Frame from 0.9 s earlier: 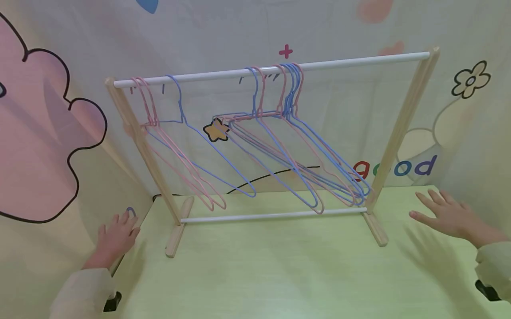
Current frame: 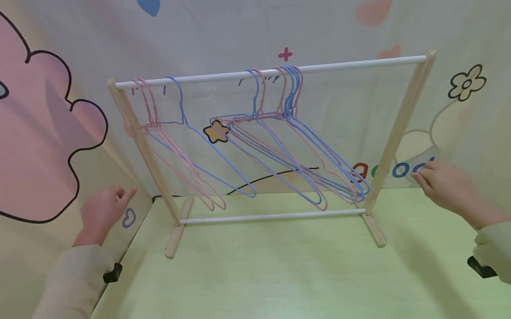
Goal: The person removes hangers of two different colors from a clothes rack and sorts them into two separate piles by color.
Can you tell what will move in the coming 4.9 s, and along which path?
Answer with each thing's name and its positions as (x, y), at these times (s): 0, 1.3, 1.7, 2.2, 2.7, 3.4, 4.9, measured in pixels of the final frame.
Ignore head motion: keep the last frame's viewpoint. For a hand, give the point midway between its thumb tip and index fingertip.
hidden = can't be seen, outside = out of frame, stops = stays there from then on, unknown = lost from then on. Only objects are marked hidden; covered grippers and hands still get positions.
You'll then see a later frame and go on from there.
pink wire hanger: (300, 144) (300, 144) (299, 144) (311, 131) (365, 127) (395, 164) (378, 263)
left hand: (141, 197) (153, 149) stops
right hand: (409, 182) (330, 149) (318, 149) (334, 138) (387, 136) (419, 175) (398, 256)

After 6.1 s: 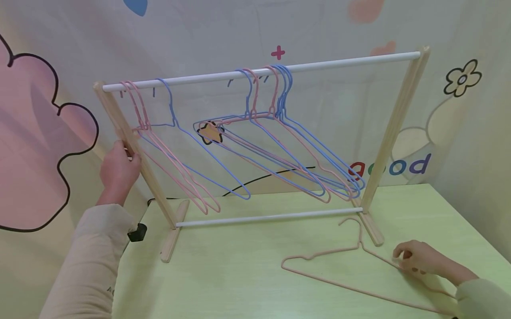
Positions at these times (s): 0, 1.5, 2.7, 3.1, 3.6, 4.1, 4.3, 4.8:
blue wire hanger: (287, 144) (290, 145) (364, 122) (368, 148) (341, 185) (308, 217) (294, 228) (259, 254)
right hand: (388, 254) (328, 159) (402, 154) (406, 176) (378, 207) (346, 229) (334, 236) (304, 253)

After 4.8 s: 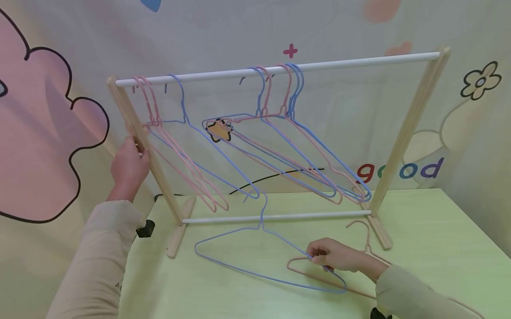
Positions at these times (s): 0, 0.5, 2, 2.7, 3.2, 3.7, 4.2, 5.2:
blue wire hanger: (266, 253) (238, 266) (224, 281) stops
blue wire hanger: (294, 143) (294, 143) (294, 143) (294, 143) (294, 143) (294, 143) (292, 146) (306, 150)
right hand: (311, 255) (287, 264) (269, 260) (285, 212) (314, 145) (314, 145) (311, 146) (328, 139)

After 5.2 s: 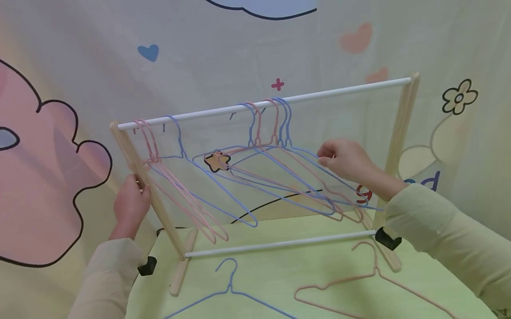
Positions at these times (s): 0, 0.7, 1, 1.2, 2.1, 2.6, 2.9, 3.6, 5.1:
blue wire hanger: (298, 172) (286, 177) (283, 179) (282, 178) (309, 169) (320, 167) (312, 170) (304, 171) (414, 186)
blue wire hanger: (288, 171) (288, 171) (288, 171) (288, 171) (303, 172) (314, 169) (307, 170) (292, 169) (292, 169)
right hand: (317, 160) (303, 178) (295, 172) (289, 174) (318, 163) (331, 162) (327, 167) (316, 165) (434, 172)

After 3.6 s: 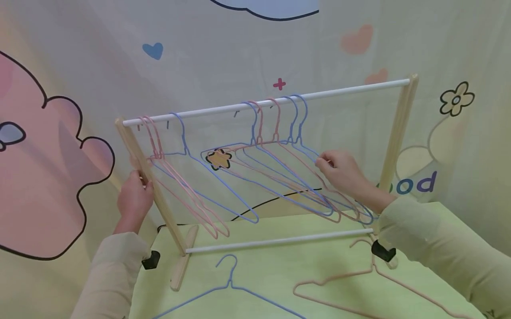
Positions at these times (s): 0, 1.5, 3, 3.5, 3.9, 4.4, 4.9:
blue wire hanger: (305, 169) (412, 184) (284, 281) (244, 296) (229, 302) (229, 308) (229, 313)
right hand: (316, 164) (431, 171) (304, 259) (269, 271) (255, 276) (254, 277) (256, 282)

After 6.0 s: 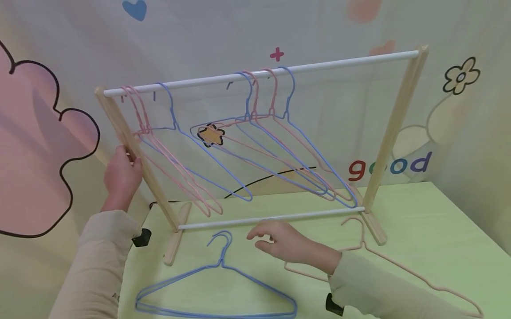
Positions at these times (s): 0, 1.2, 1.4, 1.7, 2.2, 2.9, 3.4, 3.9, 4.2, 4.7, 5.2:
blue wire hanger: (289, 146) (289, 147) (292, 145) (298, 137) (337, 131) (355, 176) (320, 209) (287, 234) (266, 251) (237, 276) (222, 286)
right hand: (254, 236) (312, 153) (316, 152) (325, 146) (363, 146) (381, 183) (349, 211) (317, 234) (300, 245) (273, 264) (259, 269)

